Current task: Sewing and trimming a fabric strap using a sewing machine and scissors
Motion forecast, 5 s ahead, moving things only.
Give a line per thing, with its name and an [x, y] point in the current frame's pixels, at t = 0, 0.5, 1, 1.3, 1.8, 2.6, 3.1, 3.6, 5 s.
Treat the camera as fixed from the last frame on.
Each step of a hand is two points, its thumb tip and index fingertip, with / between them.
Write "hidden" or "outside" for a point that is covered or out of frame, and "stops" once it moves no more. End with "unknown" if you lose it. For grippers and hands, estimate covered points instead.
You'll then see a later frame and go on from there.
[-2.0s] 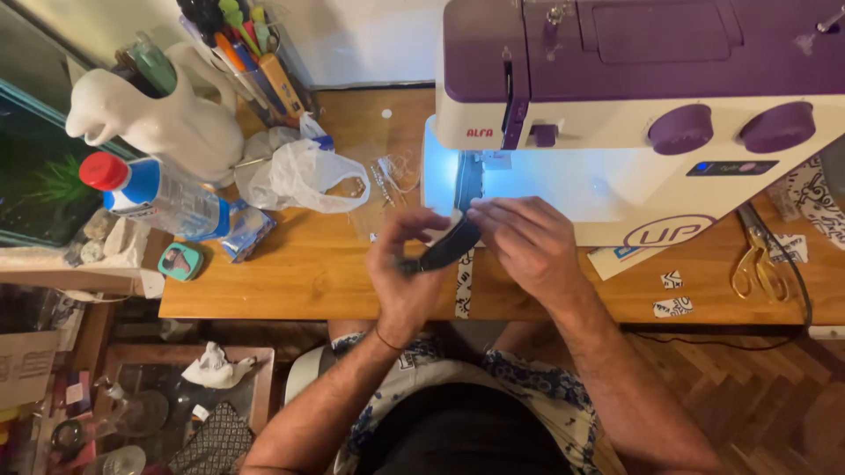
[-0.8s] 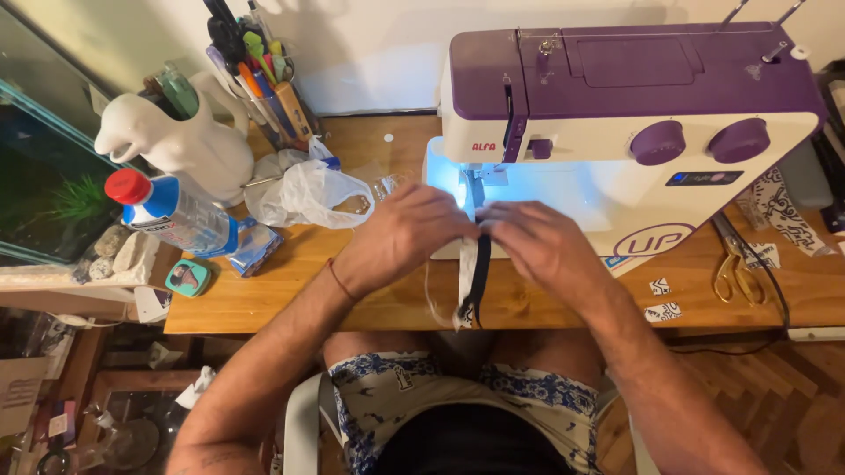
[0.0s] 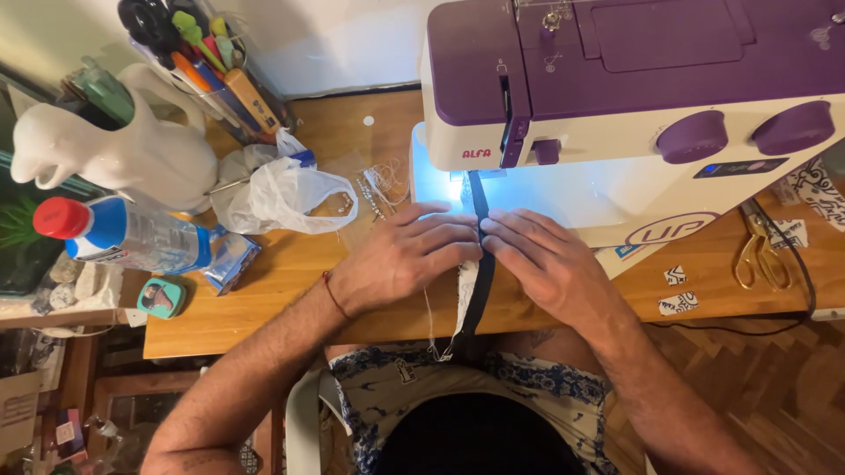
left hand: [470, 253]/[485, 254] [475, 254]/[491, 252] [459, 272]/[477, 251] [479, 268]/[477, 219] [470, 263]/[485, 211] [438, 261]/[481, 208] [443, 256]/[483, 205] [440, 256]/[490, 201] [456, 257]/[473, 206]
right hand: [505, 247]/[483, 242] [502, 241]/[491, 238] [493, 246]/[478, 241] [490, 244]/[481, 242] [492, 235]/[482, 230] [480, 248]/[463, 236] [483, 250]/[467, 237] [478, 246]/[469, 241] [497, 234]/[486, 232]

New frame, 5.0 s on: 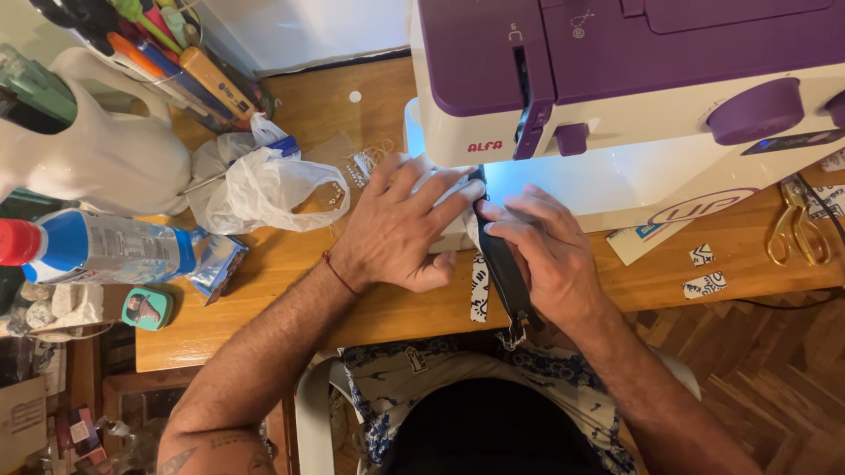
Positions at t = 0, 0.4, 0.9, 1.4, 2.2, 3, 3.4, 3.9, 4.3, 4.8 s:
patterned fabric strap with black zipper: [496, 255] [496, 251] [491, 246] [484, 244] [484, 248] [477, 249] [482, 248] [484, 251] [481, 247] [482, 244]
left hand: [455, 257]/[472, 198] [464, 248]/[477, 183] [460, 243]/[478, 172] [479, 237]/[485, 209] [475, 230]/[490, 212] [467, 226]/[481, 210] [465, 229]/[479, 210] [459, 241]/[476, 207] [455, 254]/[473, 205] [451, 248]/[470, 195]
right hand: [500, 230]/[487, 228] [500, 222]/[489, 220] [491, 223]/[476, 213] [495, 224]/[483, 220] [492, 234]/[484, 222] [490, 237]/[481, 224] [493, 236]/[481, 221] [488, 226]/[475, 218] [487, 222]/[478, 216] [487, 217]/[485, 216]

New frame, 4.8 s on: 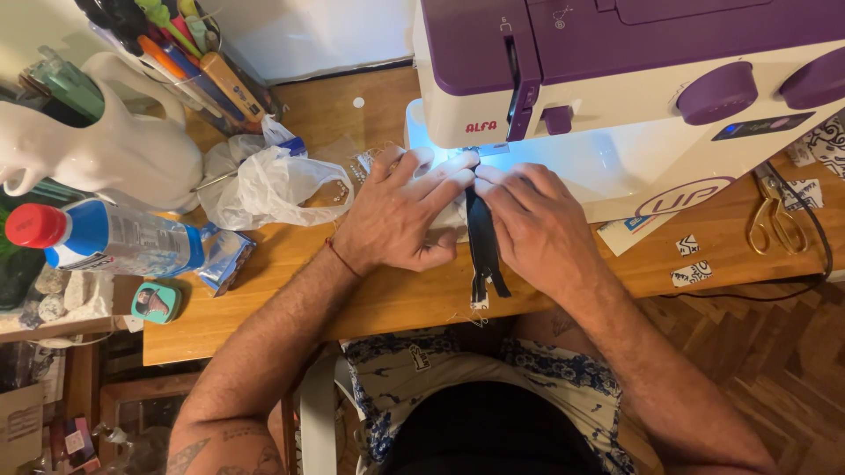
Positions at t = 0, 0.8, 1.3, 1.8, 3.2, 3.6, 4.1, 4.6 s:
left hand: [452, 234]/[469, 183] [467, 246]/[477, 212] [469, 230]/[488, 223] [474, 238]/[488, 229] [457, 309]/[484, 213] [458, 301]/[489, 212] [466, 294]/[486, 205] [468, 285]/[480, 198]
right hand: [485, 203]/[483, 203] [497, 242]/[506, 224] [477, 238]/[476, 228] [491, 235]/[479, 226] [480, 254]/[472, 234] [480, 250]/[473, 232] [482, 246]/[477, 228] [482, 241]/[476, 225]

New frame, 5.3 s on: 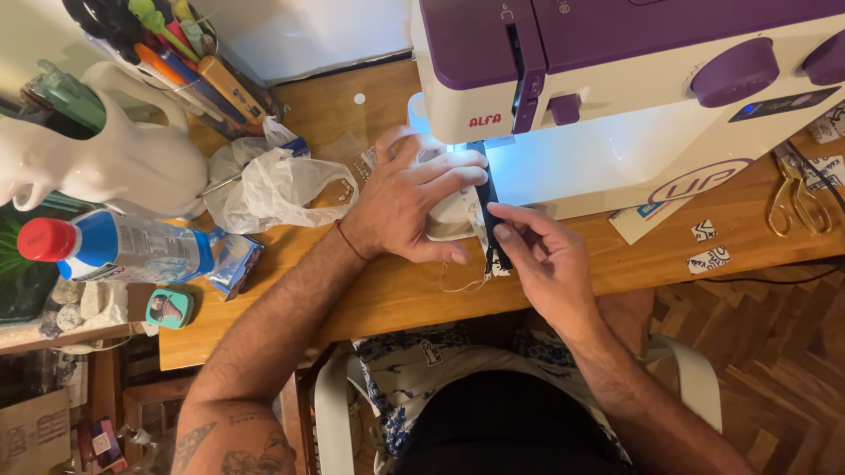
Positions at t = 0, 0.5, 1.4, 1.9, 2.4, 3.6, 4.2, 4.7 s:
patterned fabric strap with black zipper: [486, 206] [484, 200] [481, 201] [483, 200] [487, 199] [477, 202] [475, 195] [477, 187]
left hand: [471, 271]/[485, 180] [471, 251]/[476, 173] [459, 235]/[470, 160] [467, 228]/[472, 196] [465, 236]/[489, 195] [434, 232]/[472, 189] [432, 219]/[475, 178] [433, 209]/[477, 164]
right hand: [497, 229]/[489, 209] [500, 225]/[488, 199] [497, 221]/[482, 191] [502, 221]/[495, 195] [500, 222]/[503, 197] [496, 214]/[479, 199] [492, 217]/[477, 199] [497, 214]/[479, 187]

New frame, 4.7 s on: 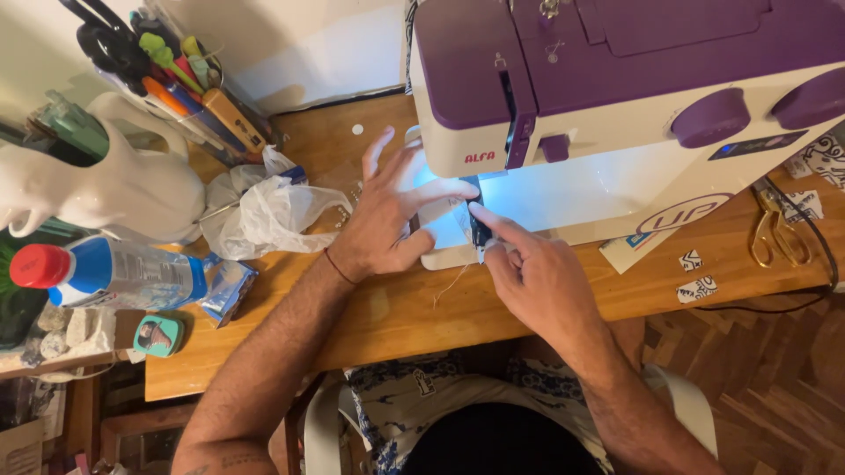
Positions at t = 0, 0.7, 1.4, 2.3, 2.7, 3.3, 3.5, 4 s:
left hand: [434, 237]/[477, 195] [430, 232]/[464, 187] [434, 253]/[470, 198] [453, 254]/[479, 212] [449, 260]/[482, 209] [445, 255]/[479, 212] stops
right hand: [496, 243]/[478, 216] [490, 251]/[477, 223] [493, 255]/[471, 207] [490, 265]/[483, 233] [491, 275]/[482, 237] [490, 269]/[482, 230] [495, 272]/[482, 230] [497, 271]/[484, 226]

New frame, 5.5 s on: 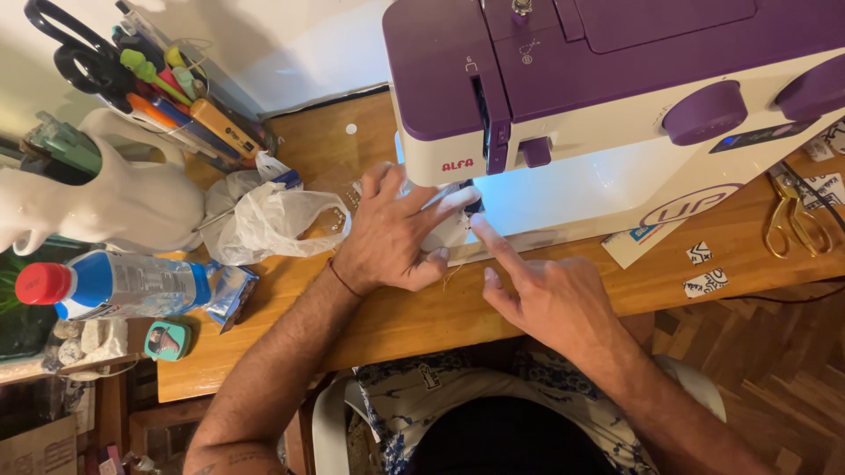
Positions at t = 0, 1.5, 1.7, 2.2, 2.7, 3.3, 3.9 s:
left hand: [443, 253]/[477, 192] [426, 192]/[417, 198] [438, 203]/[436, 189] [445, 203]/[457, 198] [451, 204]/[451, 213] [452, 202]/[452, 203] [447, 206]/[451, 206]
right hand: [497, 277]/[478, 227] [500, 265]/[485, 218] [498, 269]/[482, 215] [487, 262]/[478, 214] [479, 267]/[476, 207] [481, 274]/[478, 202] [479, 269]/[479, 196]

